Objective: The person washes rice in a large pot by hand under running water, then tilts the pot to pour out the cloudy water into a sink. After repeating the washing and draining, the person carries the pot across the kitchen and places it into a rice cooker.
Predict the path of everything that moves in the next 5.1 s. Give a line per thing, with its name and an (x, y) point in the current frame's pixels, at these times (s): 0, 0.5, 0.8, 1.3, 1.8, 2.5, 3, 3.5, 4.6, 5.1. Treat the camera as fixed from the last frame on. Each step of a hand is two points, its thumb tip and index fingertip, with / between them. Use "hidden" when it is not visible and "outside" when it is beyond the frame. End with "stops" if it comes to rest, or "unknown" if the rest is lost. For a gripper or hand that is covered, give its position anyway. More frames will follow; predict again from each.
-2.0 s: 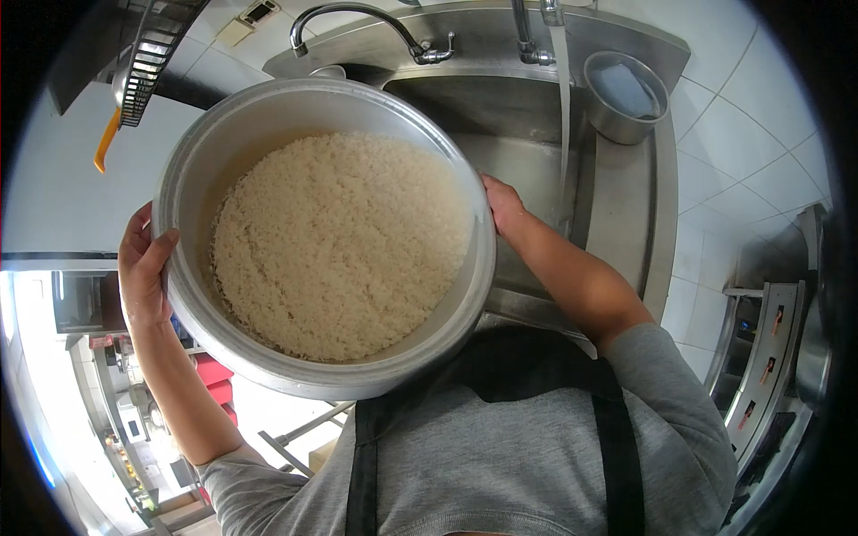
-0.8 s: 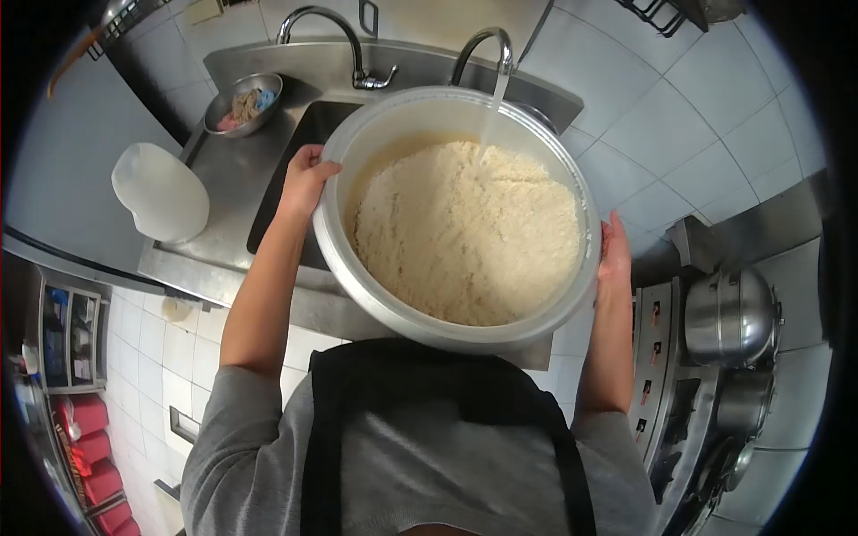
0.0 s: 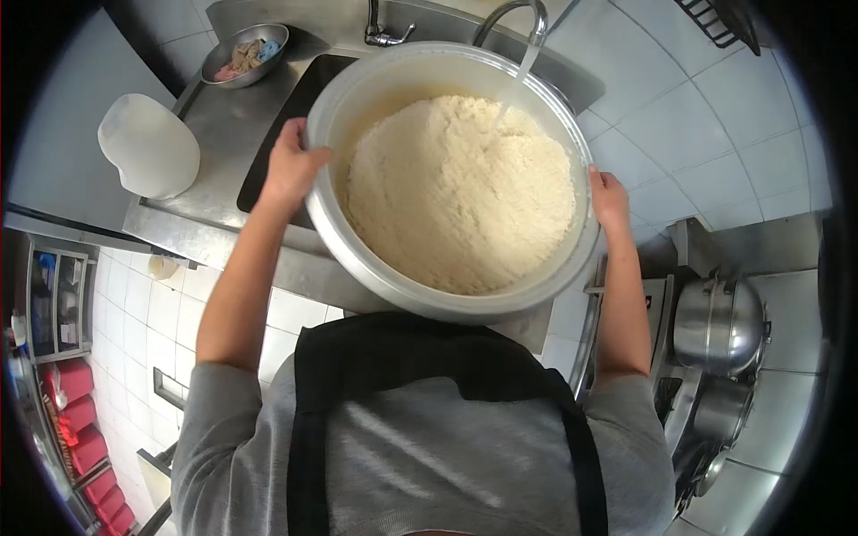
right hand: (593, 161)/(596, 166) (435, 62)/(441, 77) (483, 74)/(481, 85) (565, 155)/(561, 153) (509, 181)/(526, 188) (483, 107)/(492, 101) (426, 246)/(420, 202) (484, 203)/(468, 174) (424, 233)/(394, 216) (500, 148)/(500, 130)

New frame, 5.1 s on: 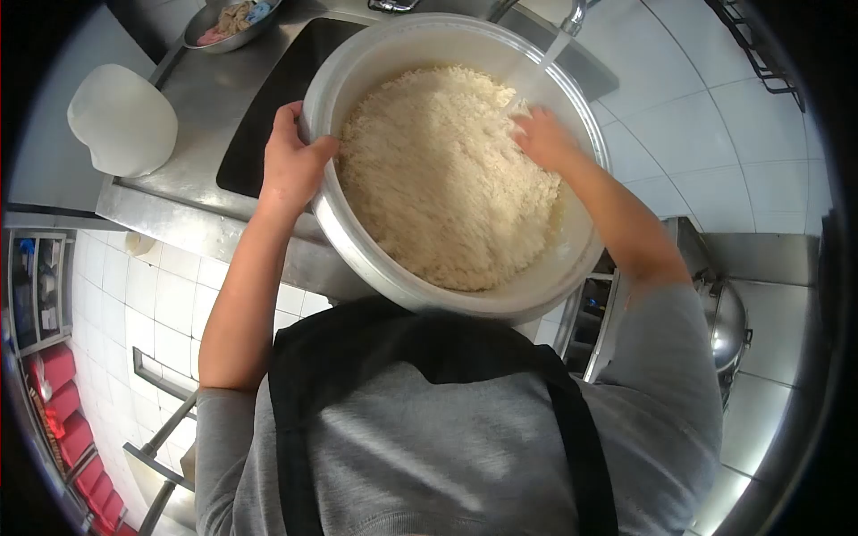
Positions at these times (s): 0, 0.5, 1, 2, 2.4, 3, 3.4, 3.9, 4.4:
right hand: (512, 137)/(513, 117) (436, 191)/(416, 166) (510, 63)/(503, 70) (490, 94)/(477, 100) (569, 146)/(566, 158) (405, 243)/(388, 228) (465, 64)/(463, 60) (418, 265)/(402, 253) (448, 130)/(448, 94)

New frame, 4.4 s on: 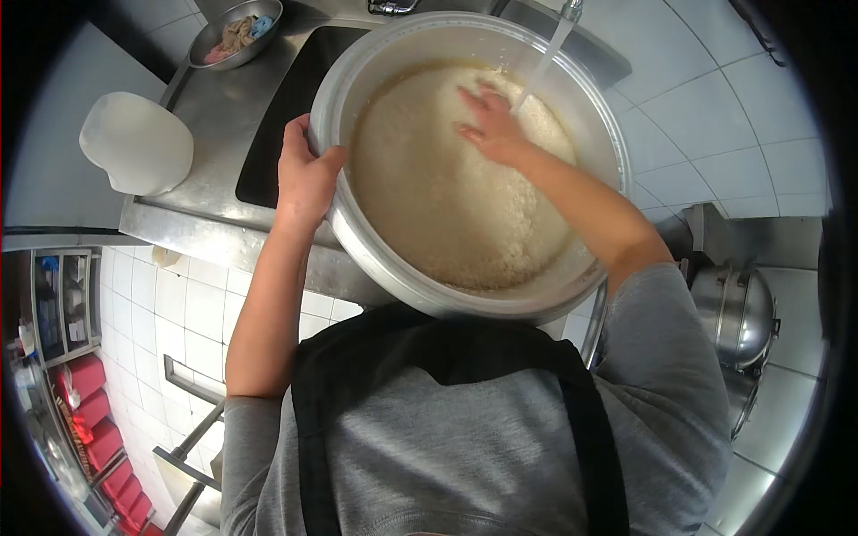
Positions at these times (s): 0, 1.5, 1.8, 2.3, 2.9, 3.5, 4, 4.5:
right hand: (461, 129)/(458, 93) (521, 271)/(514, 257) (500, 189)/(493, 184) (494, 43)/(482, 51) (526, 31)/(523, 42) (586, 251)/(578, 244) (437, 261)/(428, 258) (486, 83)/(491, 79)

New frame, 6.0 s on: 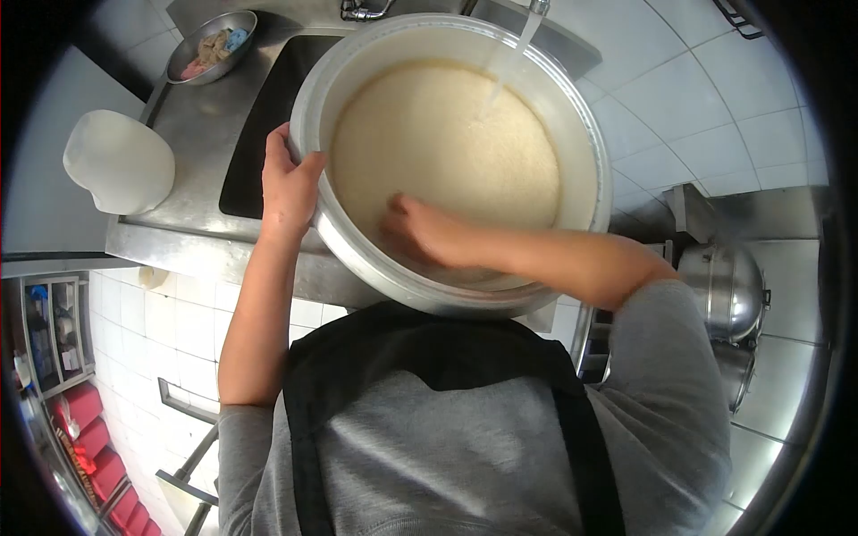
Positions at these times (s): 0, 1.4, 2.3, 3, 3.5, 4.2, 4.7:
right hand: (414, 243)/(393, 223) (436, 245)/(435, 196) (415, 136)/(436, 156) (476, 23)/(474, 45) (418, 135)/(441, 150) (425, 136)/(446, 147) (426, 137)/(444, 148)

